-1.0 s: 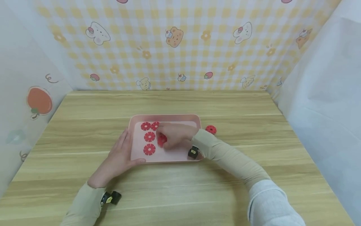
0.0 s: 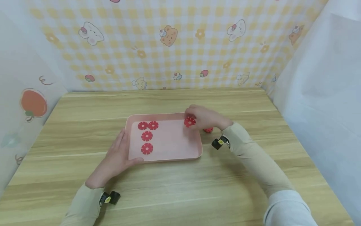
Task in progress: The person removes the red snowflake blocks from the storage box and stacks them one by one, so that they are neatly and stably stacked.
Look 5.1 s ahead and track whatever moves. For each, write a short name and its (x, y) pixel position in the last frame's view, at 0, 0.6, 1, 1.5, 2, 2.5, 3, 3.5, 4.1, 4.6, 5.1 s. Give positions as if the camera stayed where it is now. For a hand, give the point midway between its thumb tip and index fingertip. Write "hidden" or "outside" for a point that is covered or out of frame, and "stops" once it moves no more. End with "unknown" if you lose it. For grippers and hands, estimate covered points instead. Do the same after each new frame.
red snowflake block: (190, 121) (207, 124) (208, 126) stops
right hand: (184, 123) (203, 125) (205, 129) (204, 127) (199, 131) (185, 131) (161, 131) (146, 135) (141, 141) (142, 142) (147, 139)

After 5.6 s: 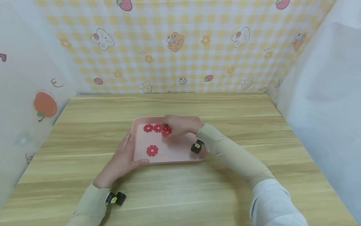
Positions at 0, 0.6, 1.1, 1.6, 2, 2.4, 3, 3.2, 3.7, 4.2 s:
red snowflake block: (166, 131) (188, 123) (211, 125) (213, 129) stops
right hand: (162, 136) (183, 125) (207, 126) (210, 132) (210, 131) (202, 128) (166, 132) (156, 139) (146, 154) (148, 155)

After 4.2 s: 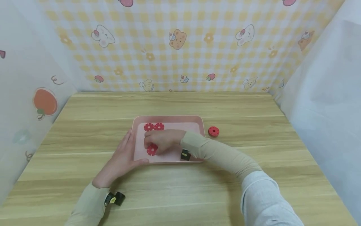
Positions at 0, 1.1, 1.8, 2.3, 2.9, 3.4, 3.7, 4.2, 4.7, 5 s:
red snowflake block: (152, 149) (163, 138) (185, 128) (206, 123) (215, 129) stops
right hand: (148, 155) (161, 142) (181, 131) (202, 125) (213, 130) (210, 128) (195, 124) (165, 129) (157, 133) (155, 135)

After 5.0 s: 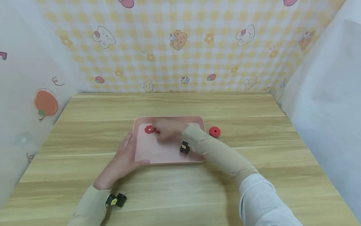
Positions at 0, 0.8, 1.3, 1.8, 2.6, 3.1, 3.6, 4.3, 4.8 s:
red snowflake block: (157, 131) (159, 133) (158, 135) (161, 135) (186, 125) (211, 123) (216, 129) stops
right hand: (156, 136) (155, 133) (156, 137) (158, 138) (181, 127) (208, 126) (215, 131) (211, 127) (185, 125)

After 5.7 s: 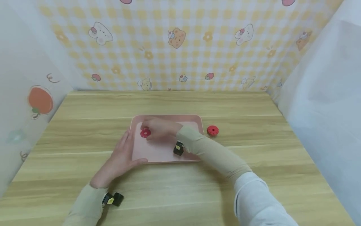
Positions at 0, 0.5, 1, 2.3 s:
red snowflake block: (146, 133) (144, 135) (146, 135) (201, 120)
right hand: (142, 135) (144, 137) (144, 138) (196, 122)

